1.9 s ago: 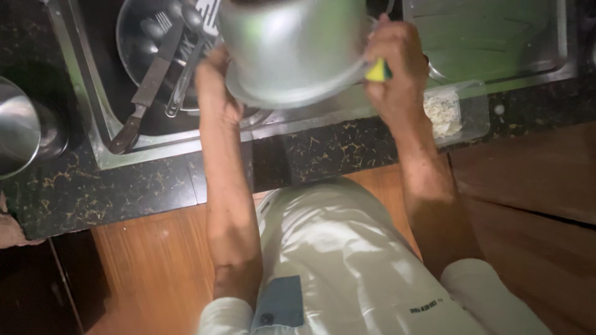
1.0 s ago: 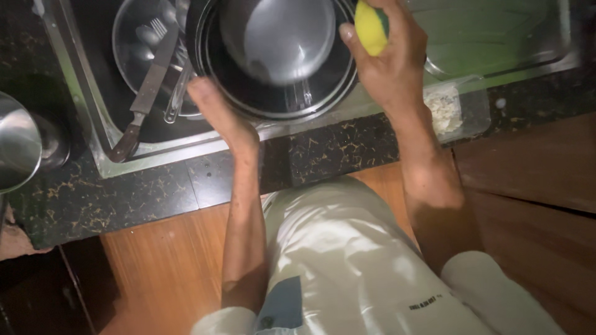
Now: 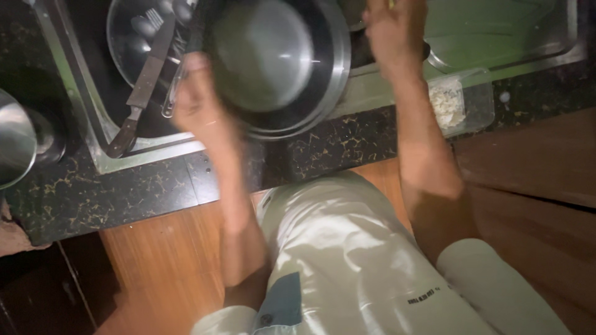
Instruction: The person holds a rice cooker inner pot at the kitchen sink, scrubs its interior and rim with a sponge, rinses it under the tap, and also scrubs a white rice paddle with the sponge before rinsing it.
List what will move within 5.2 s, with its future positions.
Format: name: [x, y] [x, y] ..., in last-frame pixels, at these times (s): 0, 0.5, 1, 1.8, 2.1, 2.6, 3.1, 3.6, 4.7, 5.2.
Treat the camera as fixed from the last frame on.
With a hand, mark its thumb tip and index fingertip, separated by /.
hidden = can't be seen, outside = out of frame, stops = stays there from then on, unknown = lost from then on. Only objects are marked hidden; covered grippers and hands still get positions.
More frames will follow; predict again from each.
rice cooker inner pot: [268, 58] [200, 76] [234, 64] [240, 56] [240, 50] [252, 68] [249, 54] [288, 69] [361, 88] [474, 80]
yellow and green sponge: [334, 49] [332, 48] [329, 48] [349, 46] [358, 45] [356, 58] [356, 56] [393, 119] [466, 161] [564, 147]
left hand: [193, 61]/[214, 89] [119, 106]/[151, 143] [147, 78]/[182, 102] [146, 68]/[178, 50] [154, 67]/[179, 78] [214, 111]/[204, 127] [156, 63]/[193, 86] [198, 54]/[225, 44] [353, 164]/[307, 127] [423, 76]/[435, 64]
right hand: outside outside/[330, 27] [324, 12]/[323, 27] [366, 2]/[360, 12] [368, 9]/[350, 22] [329, 56]/[333, 26] [317, 59]/[338, 24] [343, 119]/[361, 104] [410, 165]/[420, 139] [551, 140]/[538, 130]

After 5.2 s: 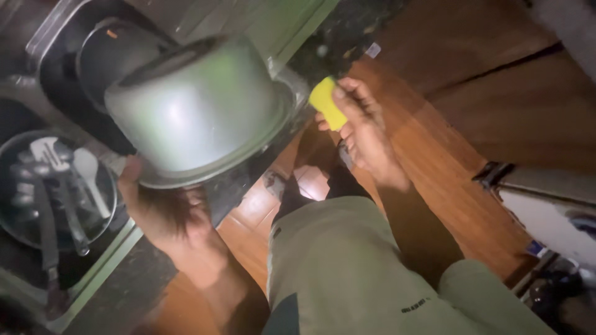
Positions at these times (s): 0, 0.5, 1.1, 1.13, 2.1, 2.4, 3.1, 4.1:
rice cooker inner pot: [200, 112] [336, 6] outside outside outside outside outside outside
yellow and green sponge: [328, 103] outside outside outside hidden hidden outside outside
left hand: [130, 157]/[138, 137] [286, 54]/[284, 43] outside outside outside outside outside outside
right hand: [339, 89]/[333, 82] outside outside outside outside outside outside outside

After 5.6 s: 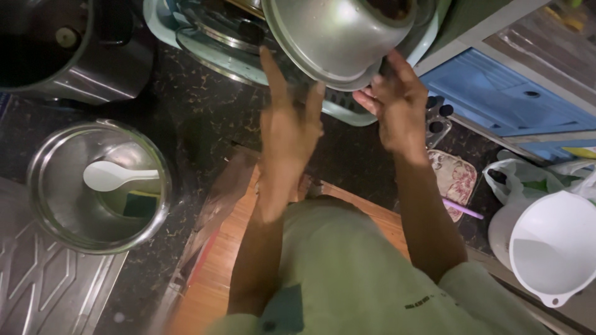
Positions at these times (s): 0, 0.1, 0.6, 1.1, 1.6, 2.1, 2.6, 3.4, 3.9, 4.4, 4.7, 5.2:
yellow and green sponge: [141, 204] [141, 204] [141, 204] [141, 204] [141, 204] [141, 204] [141, 204] [141, 204] [141, 201] [141, 199] [109, 196] hidden
white rice paddle: [116, 176] [116, 176] [116, 176] [116, 176] [116, 176] [116, 176] [116, 176] [111, 175] [51, 228] [46, 251] [52, 248] [64, 241]
left hand: [322, 85]/[256, 49] [317, 99]/[265, 63] [285, 174]/[280, 175] [257, 255]/[226, 239] [224, 317]/[207, 289] [183, 334]/[186, 294] [196, 318]/[195, 307] [98, 261]/[91, 257] [58, 239]/[71, 225] [61, 260]/[79, 244] [69, 259]/[73, 240] [87, 257]/[90, 245]
right hand: [376, 78]/[388, 49] [377, 94]/[401, 58] [303, 141]/[306, 134] [249, 184]/[222, 195] [195, 299]/[177, 294] outside/[149, 332] [140, 262]/[128, 260] [140, 177]/[140, 166] [95, 230]/[89, 221] [152, 204]/[135, 184] [114, 194]/[98, 178] [36, 212]/[21, 203]

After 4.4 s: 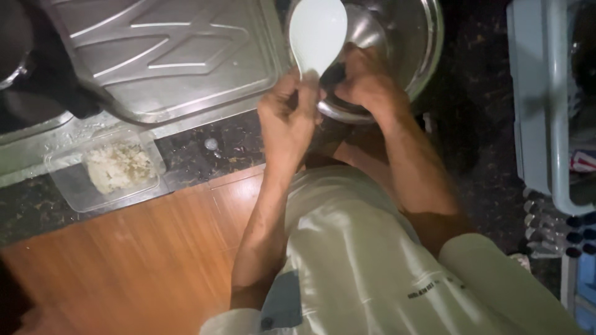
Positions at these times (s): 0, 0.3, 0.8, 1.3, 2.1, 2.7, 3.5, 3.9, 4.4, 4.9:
yellow and green sponge: [335, 74] [363, 55] hidden hidden hidden [385, 10] hidden hidden hidden hidden
white rice paddle: [315, 51] [311, 51] [343, 62] [337, 77] [358, 76] [355, 72] [349, 58] [348, 47] [376, 38] [365, 57]
left hand: [312, 71]/[322, 71] [309, 76]/[312, 59] [329, 92]/[335, 84] [327, 98]/[333, 99] [344, 100]/[347, 92] [338, 100]/[348, 83] [352, 101]/[345, 94] [345, 102]/[344, 73] [359, 87]/[357, 88] [347, 80]/[325, 111]
right hand: [340, 88]/[343, 57] [369, 59]/[373, 30] [357, 11]/outside unknown

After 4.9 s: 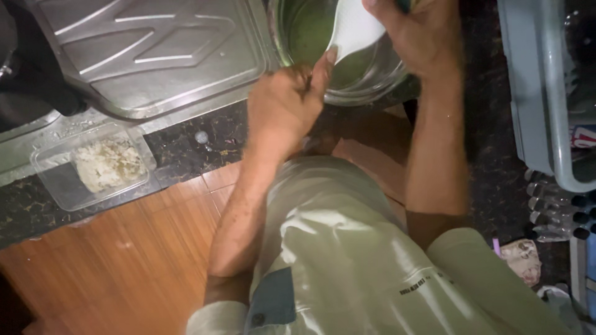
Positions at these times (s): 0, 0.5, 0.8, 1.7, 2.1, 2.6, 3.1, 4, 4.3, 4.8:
yellow and green sponge: hidden hidden hidden hidden hidden hidden [346, 75] [345, 66] [376, 77] [392, 122]
white rice paddle: [349, 35] [351, 60] [352, 72] [366, 69] [309, 64] [316, 74] [313, 38] [317, 40] [329, 50] [353, 82]
left hand: [332, 60]/[313, 95] [335, 73]/[320, 78] [329, 72]/[309, 93] [353, 110]/[345, 111] [301, 105]/[299, 88] [305, 110]/[303, 91] [309, 78]/[315, 68] [313, 85]/[311, 71] [294, 85]/[291, 92] [293, 96]/[294, 104]

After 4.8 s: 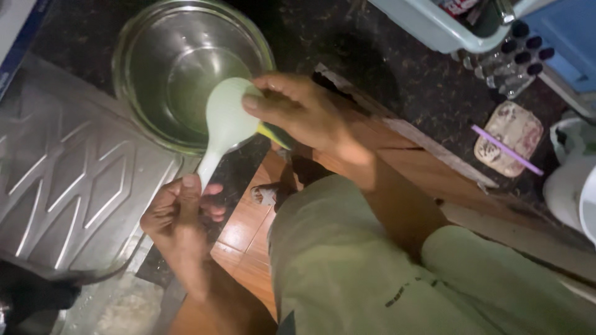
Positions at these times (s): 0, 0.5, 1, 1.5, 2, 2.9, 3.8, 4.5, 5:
yellow and green sponge: [275, 136] [278, 149] [262, 156] [213, 219] [208, 194] [200, 142] [200, 94] [232, 126] hidden
white rice paddle: [224, 128] [258, 78] [211, 121] [169, 243] [149, 277] [154, 272] stops
stainless steel bowl: [194, 76] [194, 76] [194, 76] [194, 76] [194, 76] [194, 76] [191, 138] [195, 152] [196, 152]
left hand: [190, 177]/[200, 178] [257, 155]/[256, 144] [232, 178]/[200, 164] [170, 260]/[173, 244] [170, 282]/[161, 270] [155, 187]/[145, 183] [148, 173]/[134, 177] [146, 189]/[147, 184] [157, 191]/[122, 189]
right hand: [244, 102]/[239, 96] [259, 115]/[245, 106] [229, 145]/[228, 145] [207, 242]/[193, 230] [171, 260]/[157, 255] [198, 151]/[186, 131] [208, 100]/[179, 87] [238, 120]/[234, 120] [227, 165]/[218, 173]

